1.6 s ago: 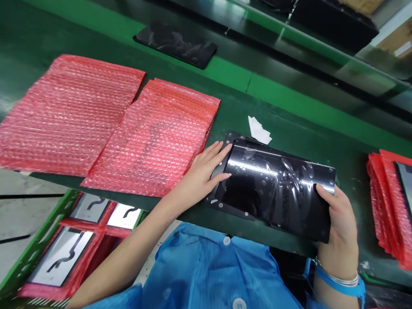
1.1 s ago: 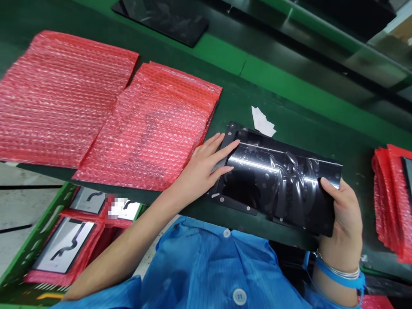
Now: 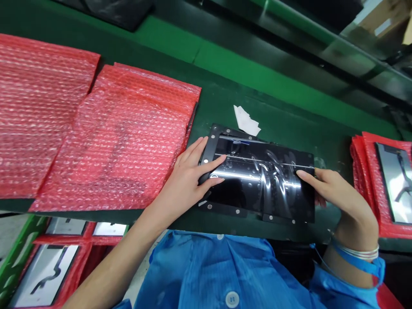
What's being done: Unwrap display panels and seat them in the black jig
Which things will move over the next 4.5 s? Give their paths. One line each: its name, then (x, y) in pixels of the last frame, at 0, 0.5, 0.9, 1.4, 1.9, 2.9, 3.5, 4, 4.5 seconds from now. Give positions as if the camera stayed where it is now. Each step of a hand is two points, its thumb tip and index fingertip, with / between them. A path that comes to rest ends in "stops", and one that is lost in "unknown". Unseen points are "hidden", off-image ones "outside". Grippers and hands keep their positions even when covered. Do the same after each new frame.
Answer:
black display panel with film: (264, 179) (270, 173) (263, 172) (270, 172) (259, 167) (237, 131) (275, 126) (302, 107) (312, 39)
left hand: (222, 178)/(227, 158) (274, 211)/(285, 189) (295, 228)/(294, 202) (279, 154)/(271, 136) (250, 122)/(244, 110) (220, 95)/(221, 111) (255, 117)/(241, 125) (261, 144)/(249, 142) (239, 139)/(237, 127)
right hand: (294, 171)/(307, 188) (297, 155)/(308, 167) (289, 154)/(306, 164) (292, 152)/(304, 161) (345, 143)/(329, 162) (348, 147)/(324, 171) (349, 142)/(325, 157) (342, 131)/(329, 141) (311, 78)/(304, 82)

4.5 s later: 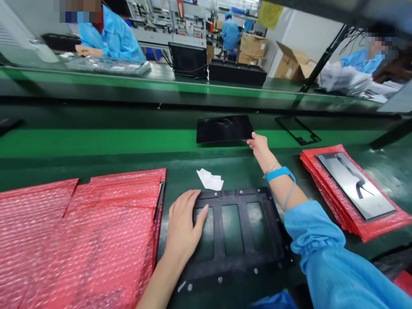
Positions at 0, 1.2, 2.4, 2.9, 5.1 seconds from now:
black display panel with film: (225, 130) (109, 193) stops
black display panel with film: hidden hidden (120, 239) (130, 232) hidden
thin black plastic frame: (298, 130) (247, 129) (235, 237) (234, 235) (242, 228)
red bubble wrap sheet: (103, 249) (103, 249) outside outside outside
left hand: (205, 206)/(203, 194) (165, 213)/(160, 195) outside (84, 241)/(83, 236) unknown
right hand: (250, 130)/(247, 134) (258, 145)/(258, 137) (270, 262)/(258, 248) (268, 263)/(257, 248) (285, 231)/(278, 217)

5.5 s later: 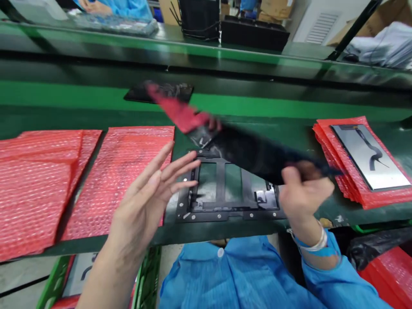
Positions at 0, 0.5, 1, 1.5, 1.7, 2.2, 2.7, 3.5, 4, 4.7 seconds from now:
black display panel with film: (248, 148) (247, 186) (249, 184) (250, 185) (250, 184) (253, 183) (250, 183) (251, 184) (230, 184) (224, 181)
left hand: (166, 170)/(176, 151) (195, 191)/(188, 167) (197, 193)/(192, 167) stops
right hand: (276, 166)/(263, 159) (267, 168)/(269, 165) (264, 168)/(267, 165) (263, 167)/(267, 167) (263, 168)/(267, 166) (262, 169)/(266, 166) (260, 169)/(267, 167) (261, 167)/(270, 172) (265, 156)/(278, 161) (263, 152)/(276, 158)

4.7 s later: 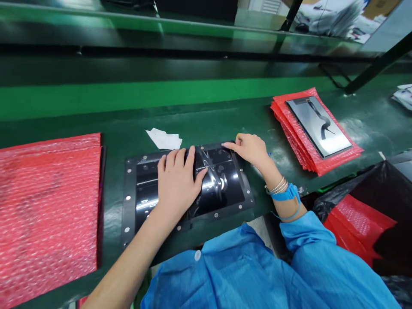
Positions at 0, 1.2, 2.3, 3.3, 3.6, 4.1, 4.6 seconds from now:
black display panel with film: (190, 185) (175, 167) (196, 129) (166, 126) (169, 79) (184, 88) (184, 88)
red bubble wrap sheet: (45, 215) (45, 215) (45, 215) (45, 215) (45, 215) outside hidden
left hand: (207, 169)/(201, 150) (94, 154)/(113, 161) (156, 170)/(167, 159) (132, 166)/(145, 153) (104, 159)/(105, 146) (12, 219)/(9, 214) unknown
right hand: (223, 146)/(238, 150) (221, 145)/(222, 149) (241, 130)/(241, 133) unknown

